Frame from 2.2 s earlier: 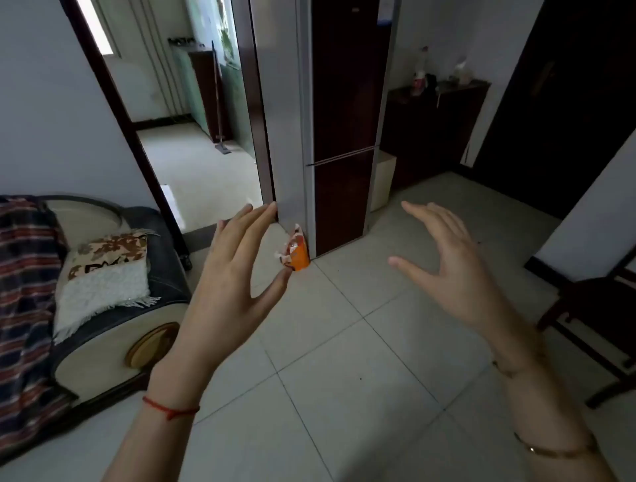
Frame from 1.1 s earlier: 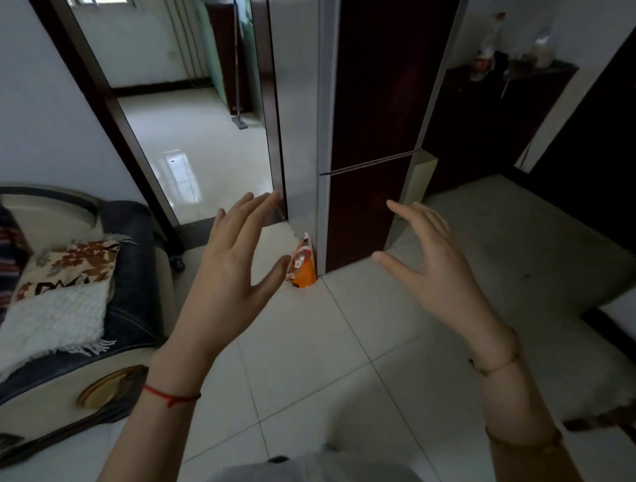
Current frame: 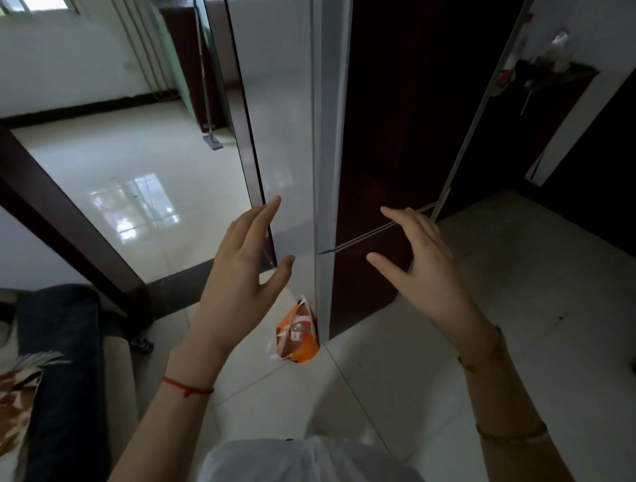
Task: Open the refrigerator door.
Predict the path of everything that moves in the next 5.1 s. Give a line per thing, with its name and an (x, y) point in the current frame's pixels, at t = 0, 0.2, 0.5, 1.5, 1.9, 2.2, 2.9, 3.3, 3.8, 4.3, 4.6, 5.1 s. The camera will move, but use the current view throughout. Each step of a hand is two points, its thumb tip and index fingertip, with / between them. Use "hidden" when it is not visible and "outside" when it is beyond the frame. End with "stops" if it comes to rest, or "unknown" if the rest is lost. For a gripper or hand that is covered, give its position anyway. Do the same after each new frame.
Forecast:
dark red upper refrigerator door: (412, 109) (412, 109) (412, 109) (425, 73) (433, 81) (434, 102) (519, 109) (561, 107) (573, 101) (601, 99) (621, 93) (622, 72)
left hand: (293, 257)/(275, 199) (293, 219)/(275, 172) (316, 172)/(296, 135) (322, 150)/(317, 121) (350, 160)/(349, 142) (387, 173)/(394, 160) (462, 158)/(467, 117) (516, 176)/(530, 135) (564, 177)/(585, 143) (620, 180)/outside outside outside
right hand: (370, 253)/(383, 206) (359, 227)/(371, 187) (349, 183)/(362, 144) (328, 144)/(340, 111) (355, 146)/(377, 118) (390, 161)/(424, 137) (518, 191)/(541, 172) (622, 206)/outside outside outside outside outside

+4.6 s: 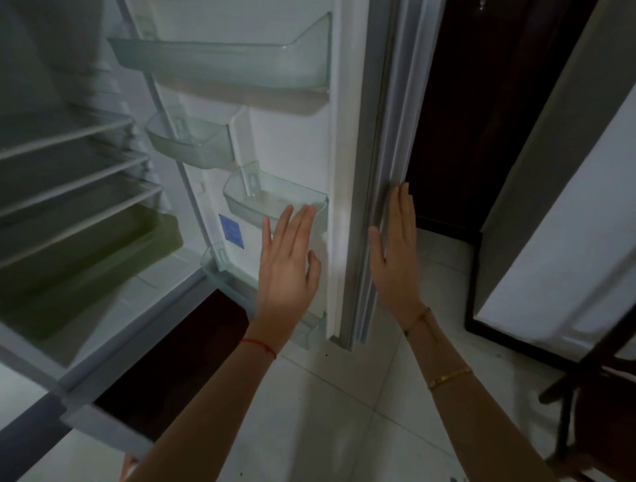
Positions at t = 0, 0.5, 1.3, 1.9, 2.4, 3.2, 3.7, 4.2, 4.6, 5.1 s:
dark red upper refrigerator door: (278, 159) (293, 132) (300, 103) (295, 102) (284, 102) (286, 109) (292, 120) stops
left hand: (307, 248)/(306, 207) (351, 212)/(351, 177) (376, 172)/(375, 143) (373, 156)/(373, 129) (370, 147)/(365, 121) (382, 150)/(373, 120) (376, 155)/(359, 126) (351, 191)/(323, 165) (304, 261)/(264, 235) (206, 406)/(138, 393)
right hand: (376, 224)/(401, 190) (398, 185)/(416, 159) (398, 138)/(406, 123) (388, 124)/(391, 112) (380, 117)/(377, 105) (383, 130)/(384, 108) (393, 138)/(388, 115) (365, 170)/(350, 147) (322, 215)/(299, 192) (242, 307)/(208, 277)

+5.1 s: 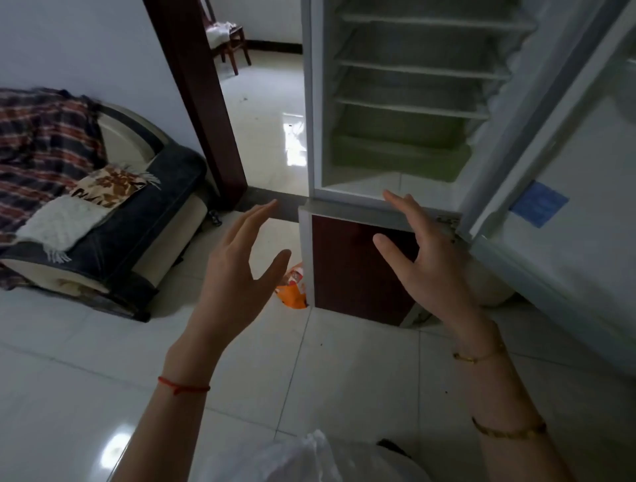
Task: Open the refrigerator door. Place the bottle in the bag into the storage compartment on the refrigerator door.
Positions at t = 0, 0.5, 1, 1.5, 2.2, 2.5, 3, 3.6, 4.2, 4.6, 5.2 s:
orange bag with white handles: (292, 289) (292, 289) (292, 289) (292, 289) (292, 289) (292, 289) (294, 282) (301, 292) (298, 284) (277, 270) (255, 248)
clear bottle with white cap: hidden hidden hidden hidden hidden hidden hidden hidden hidden (267, 230) (237, 191)
bottle with dark green cap: hidden hidden hidden hidden hidden hidden hidden hidden (294, 245) (275, 225) (246, 184)
left hand: (288, 254)/(275, 204) (223, 225)/(209, 188) (200, 159)/(186, 134) (199, 139)/(190, 121) (226, 188)/(229, 186) (241, 220)/(242, 224) (255, 260)/(254, 263) (267, 268)/(263, 277) (269, 250)/(269, 251) (253, 222)/(250, 222) (219, 174)/(221, 177)
right hand: (374, 236)/(384, 191) (291, 209)/(293, 180) (248, 154)/(244, 136) (236, 139)/(236, 127) (264, 184)/(268, 183) (271, 214)/(276, 217) (282, 254)/(290, 254) (290, 266)/(295, 268) (299, 254)/(298, 262) (278, 235)/(279, 247) (263, 206)/(256, 203)

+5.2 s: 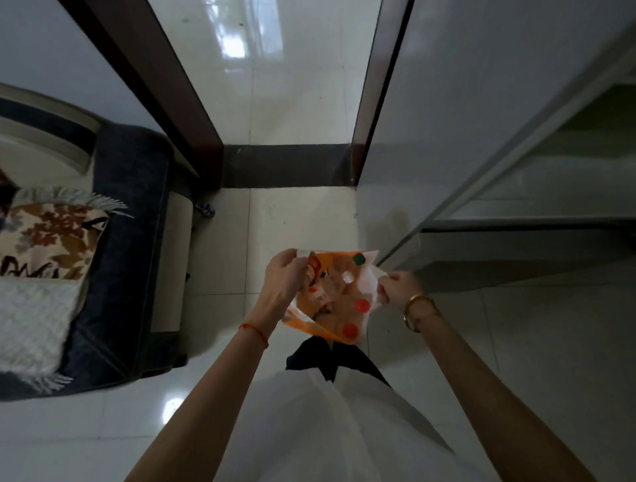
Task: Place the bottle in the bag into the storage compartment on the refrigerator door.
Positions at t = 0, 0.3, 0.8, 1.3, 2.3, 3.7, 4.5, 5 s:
orange bag with white handles: (333, 296) (361, 315) (426, 358) (533, 407) outside outside outside outside
clear bottle with white cap: (344, 281) (379, 308) (473, 388) outside outside outside outside outside
bottle with dark green cap: (353, 264) (397, 294) (506, 389) outside outside outside outside outside
left hand: (305, 261)/(313, 268) (342, 286)/(361, 293) (493, 339)/(517, 350) outside outside outside outside outside
right hand: (384, 286)/(380, 293) (429, 318)/(421, 337) (537, 406)/(524, 431) outside outside outside outside outside

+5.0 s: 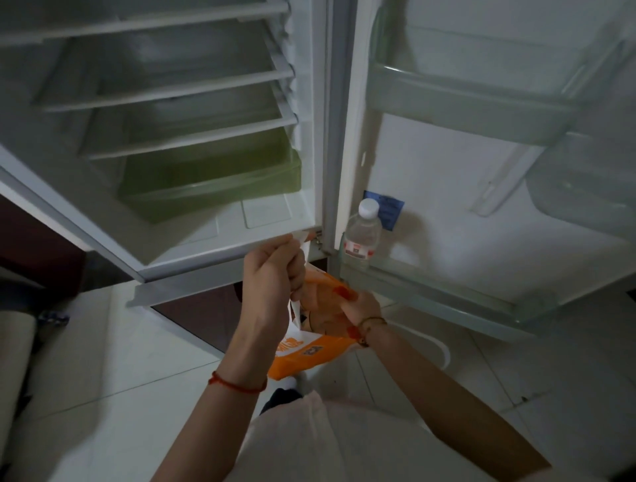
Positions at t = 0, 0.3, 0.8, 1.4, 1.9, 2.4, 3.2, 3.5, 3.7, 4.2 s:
orange bag with white handles: (313, 328) (316, 348) (340, 355) (352, 347) (358, 346) (361, 349) (318, 399) (298, 413) (305, 417) (312, 389)
red-capped bottle with blue and red label: (328, 302) (328, 308) (349, 300) (430, 245) (395, 251) stops
red-capped bottle with red and white label: (346, 320) (364, 335) (398, 362) (411, 365) (418, 354) (422, 363) (350, 379) (330, 377) (359, 388) (453, 306)
red-capped bottle with red and white label: hidden hidden hidden (403, 352) (410, 347) (411, 350) hidden hidden hidden (353, 402)
bottle with dark green cap: (333, 311) (344, 320) (363, 336) (367, 336) (375, 333) (376, 336) (339, 386) (335, 384) (331, 382) (324, 378)
left hand: (293, 244)/(308, 246) (291, 252)/(303, 241) (310, 252)/(333, 243) (317, 254)/(340, 247) (322, 262)/(334, 253) (326, 260)/(337, 249) (284, 300)/(310, 294) (269, 305)/(297, 297) (287, 305)/(295, 323) (291, 286)/(281, 311)
right hand: (335, 289)/(338, 306) (337, 293)/(339, 303) (363, 293)/(371, 282) (454, 222)/(460, 212) (402, 222)/(408, 222) (413, 245)/(425, 251) (355, 373)/(358, 367) (338, 366)/(347, 370) (366, 339)/(380, 336) (460, 258)/(477, 249)

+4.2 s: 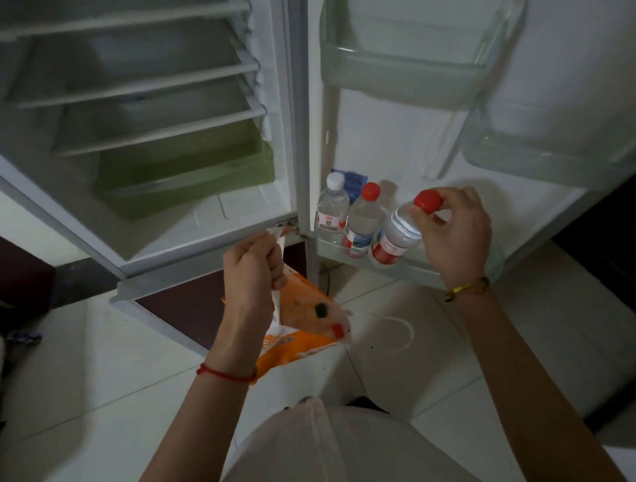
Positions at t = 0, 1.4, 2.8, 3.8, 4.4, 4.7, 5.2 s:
orange bag with white handles: (296, 323) (370, 311) (379, 332) (379, 320) (400, 301) (404, 301) (397, 303)
red-capped bottle with red and white label: (331, 329) (435, 304) (382, 331) (499, 239) (457, 234) (449, 235) (458, 229)
bottle with dark green cap: (305, 313) (379, 301) (388, 315) (397, 305) (421, 298) (428, 301) (412, 308)
left hand: (272, 242)/(264, 257) (332, 238)/(359, 253) (328, 251)/(345, 250) (353, 229)/(365, 250) (370, 222)/(410, 240) (375, 222)/(415, 228) (374, 226)/(394, 237)
right hand: (411, 209)/(425, 201) (397, 210)/(406, 199) (381, 321)/(389, 325) (505, 231)/(516, 215) (453, 220)/(458, 204) (443, 222)/(449, 205) (385, 325)/(382, 327)

